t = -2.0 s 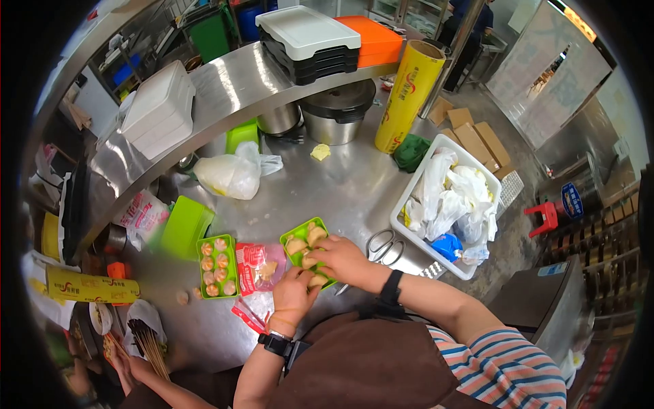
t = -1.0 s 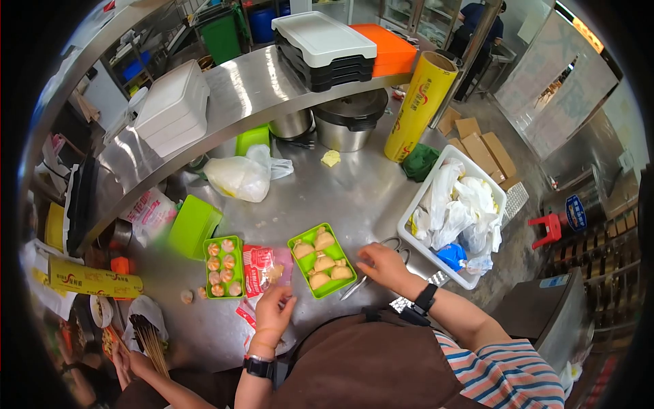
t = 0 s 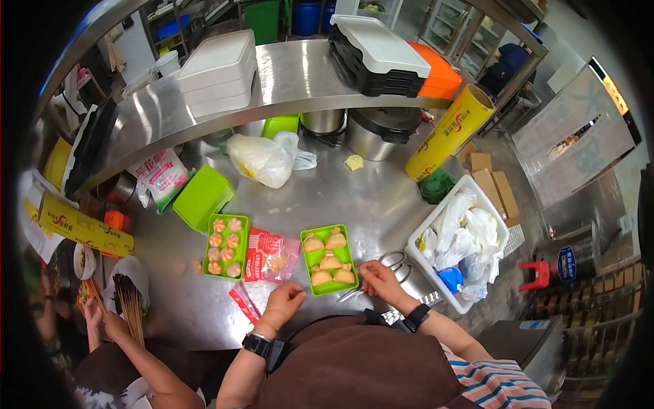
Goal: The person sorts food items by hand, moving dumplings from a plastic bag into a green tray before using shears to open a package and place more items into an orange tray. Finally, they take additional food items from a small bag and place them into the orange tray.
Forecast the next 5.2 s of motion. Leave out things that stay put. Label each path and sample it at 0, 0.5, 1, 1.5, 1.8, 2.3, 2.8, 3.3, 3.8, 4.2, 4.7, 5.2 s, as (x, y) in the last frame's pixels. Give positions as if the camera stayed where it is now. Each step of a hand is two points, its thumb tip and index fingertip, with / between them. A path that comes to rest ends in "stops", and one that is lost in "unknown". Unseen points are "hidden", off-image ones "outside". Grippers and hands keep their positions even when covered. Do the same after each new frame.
pouch-shaped dumpling: (314, 243) (314, 243) (314, 243) (314, 243) (314, 243) (314, 243) (318, 243) hidden hidden hidden hidden (325, 212)
left hand: (304, 296)/(300, 289) (302, 291)/(301, 293) (304, 296)/(303, 297) (333, 267)/(341, 257) (327, 264)/(331, 252) (326, 269)/(323, 256) (324, 259)/(326, 244) (334, 250)/(341, 235) (334, 246)/(336, 236) (324, 259)/(319, 246) (324, 265)/(322, 250) (303, 296)/(299, 298)
right hand: (362, 274)/(361, 270) (376, 265)/(374, 271) stops

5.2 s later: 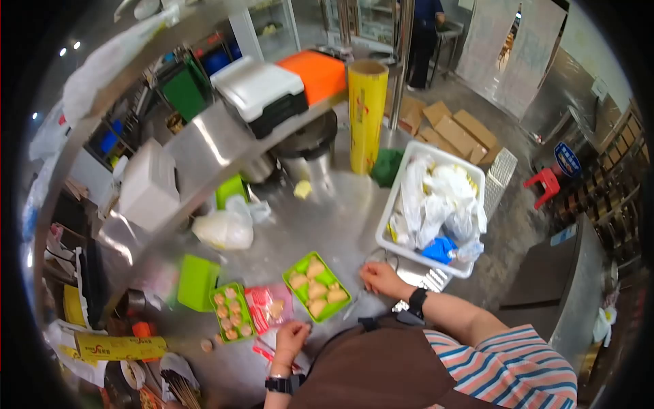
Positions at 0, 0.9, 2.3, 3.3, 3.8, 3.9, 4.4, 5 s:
green plastic tray: (317, 286) (315, 280) (307, 256) stops
orange plastic tray: (313, 69) (313, 69) (313, 69) (318, 66) (317, 63) (315, 64) (318, 42) (326, 221)
metal kitchen shears: (371, 273) (371, 273) (358, 247) (354, 228) stops
left hand: (310, 327)/(308, 330) (314, 310)/(307, 305) (306, 326)/(308, 325) stops
right hand: (362, 274)/(363, 281) (359, 277)/(361, 281) (362, 271)/(362, 270) (311, 62)/(328, 57) (313, 59)/(329, 56) (309, 58)/(326, 57) (329, 22)/(329, 32) (350, 207)/(345, 189)

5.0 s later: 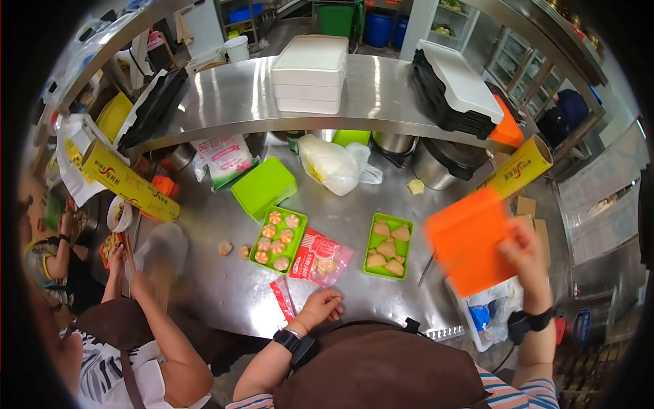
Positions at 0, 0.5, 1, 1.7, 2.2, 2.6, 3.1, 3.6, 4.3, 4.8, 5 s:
orange plastic tray: (472, 241) (349, 309) (352, 302) (360, 307) stops
pouch-shaped dumpling: (386, 248) (386, 248) (386, 248) (386, 248) (386, 248) (386, 248) (386, 248) (386, 248) (355, 313) (353, 312) (363, 310)
pouch-shaped dumpling: (375, 260) (375, 260) (375, 260) (375, 260) (376, 257) (375, 255) (371, 294) stops
pouch-shaped dumpling: (394, 267) (394, 267) (395, 265) (350, 295) stops
left hand: (339, 299)/(343, 299) (328, 314)/(333, 300) (333, 315)/(327, 295) (339, 317)/(336, 303) (341, 317)/(335, 303) (342, 316)/(336, 302) (341, 316)/(336, 303) (341, 316)/(337, 304) (341, 316)/(336, 304) (344, 322)/(336, 303) (344, 321)/(336, 303)
right hand: (499, 246)/(500, 230) (376, 324)/(369, 321) (403, 267)/(408, 253) (358, 302)/(353, 290) (381, 270)/(379, 252) (381, 263)/(376, 250) (377, 301)/(376, 289) (387, 274)/(391, 259) (359, 322)/(358, 314) (357, 321)/(357, 314) (368, 320)/(368, 312)

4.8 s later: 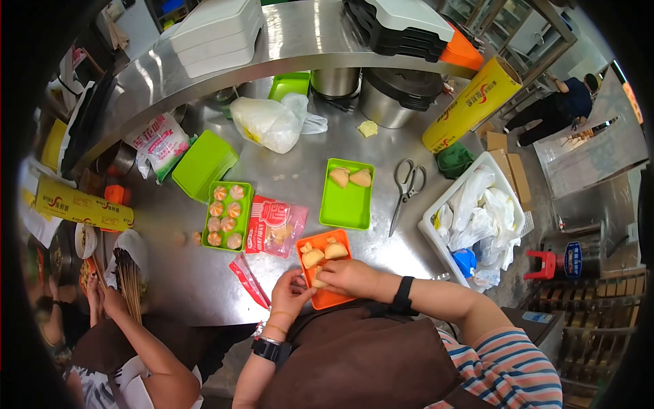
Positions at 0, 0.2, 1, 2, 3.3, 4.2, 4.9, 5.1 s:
green plastic tray: (347, 194) (347, 194) (347, 194) (347, 194) (347, 194) (353, 194) (419, 184) (433, 210)
orange plastic tray: (328, 269) (330, 268) (331, 269) (329, 269) (329, 268) (331, 269) (338, 259) (342, 263)
pouch-shaped dumpling: (339, 177) (339, 177) (339, 177) (339, 177) (345, 284) (357, 279) stops
pouch-shaped dumpling: (361, 178) (361, 178) (358, 178) (322, 293) (336, 287) stops
pouch-shaped dumpling: (320, 279) (330, 275) (338, 265) stops
left hand: (314, 291)/(302, 272) (314, 290)/(302, 272) (312, 288)/(302, 272) (305, 282)/(304, 273) (311, 286)/(303, 275) (312, 286)/(304, 275) (315, 274)/(308, 264) (307, 268)/(302, 251)
right hand: (326, 289)/(323, 280) (337, 286)/(335, 277) (364, 187)/(361, 176) (329, 301)/(325, 295) (354, 293)/(348, 281) (368, 232)/(366, 222) (460, 209)/(451, 213) (498, 210)/(490, 221)

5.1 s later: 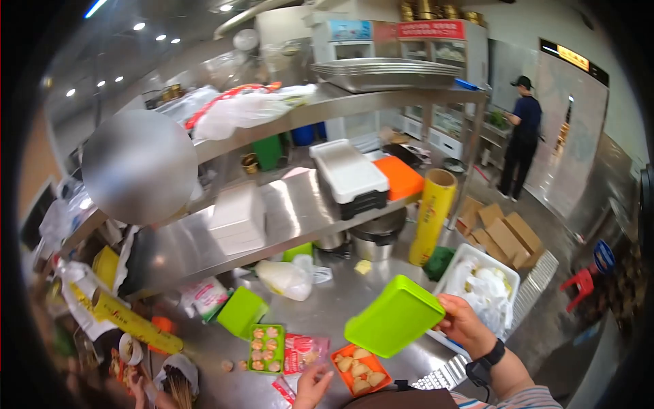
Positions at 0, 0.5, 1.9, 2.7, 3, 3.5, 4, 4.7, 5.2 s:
green plastic tray: (395, 316) (350, 320) (292, 208) stops
red and clear food bag: (306, 353) (306, 353) (306, 353) (305, 346) (323, 368) (337, 368) (340, 374) (327, 369) (328, 349)
left hand: (331, 376)/(327, 365) (324, 354)/(320, 342) (290, 398)/(281, 389) (302, 357)/(302, 354) (305, 372)/(301, 370) (327, 374)/(317, 361) (341, 371)/(322, 348) (323, 348)/(326, 357) (316, 328)/(323, 335)
right hand: (439, 299)/(436, 308) (370, 327)/(368, 310) (310, 228)/(313, 213) (386, 354)/(382, 350) (349, 357)/(343, 334) (344, 367)/(347, 361) (340, 373)/(342, 368) (335, 369)/(335, 364) (339, 362)/(340, 359)

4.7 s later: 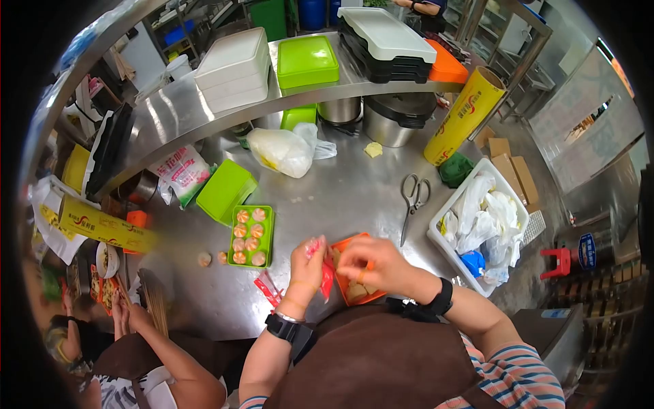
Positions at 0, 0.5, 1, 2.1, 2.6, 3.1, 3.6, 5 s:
red and clear food bag: (323, 268) (327, 242) (328, 265) (356, 290) (331, 287) (302, 287) (300, 298) (305, 278)
left hand: (324, 240)/(326, 253) (318, 213)/(325, 223) (338, 250)/(334, 254) (368, 265)/(366, 274) (329, 254)/(325, 240) (287, 263)/(292, 250) (290, 276)/(287, 259) (300, 281)/(292, 256)
right hand: (343, 272)/(343, 265) (349, 263)/(350, 258) (387, 226)/(387, 226) (403, 210)/(367, 206) (343, 272)/(342, 248) (308, 278)/(310, 269) (288, 285)/(285, 275) (304, 277)/(302, 270)

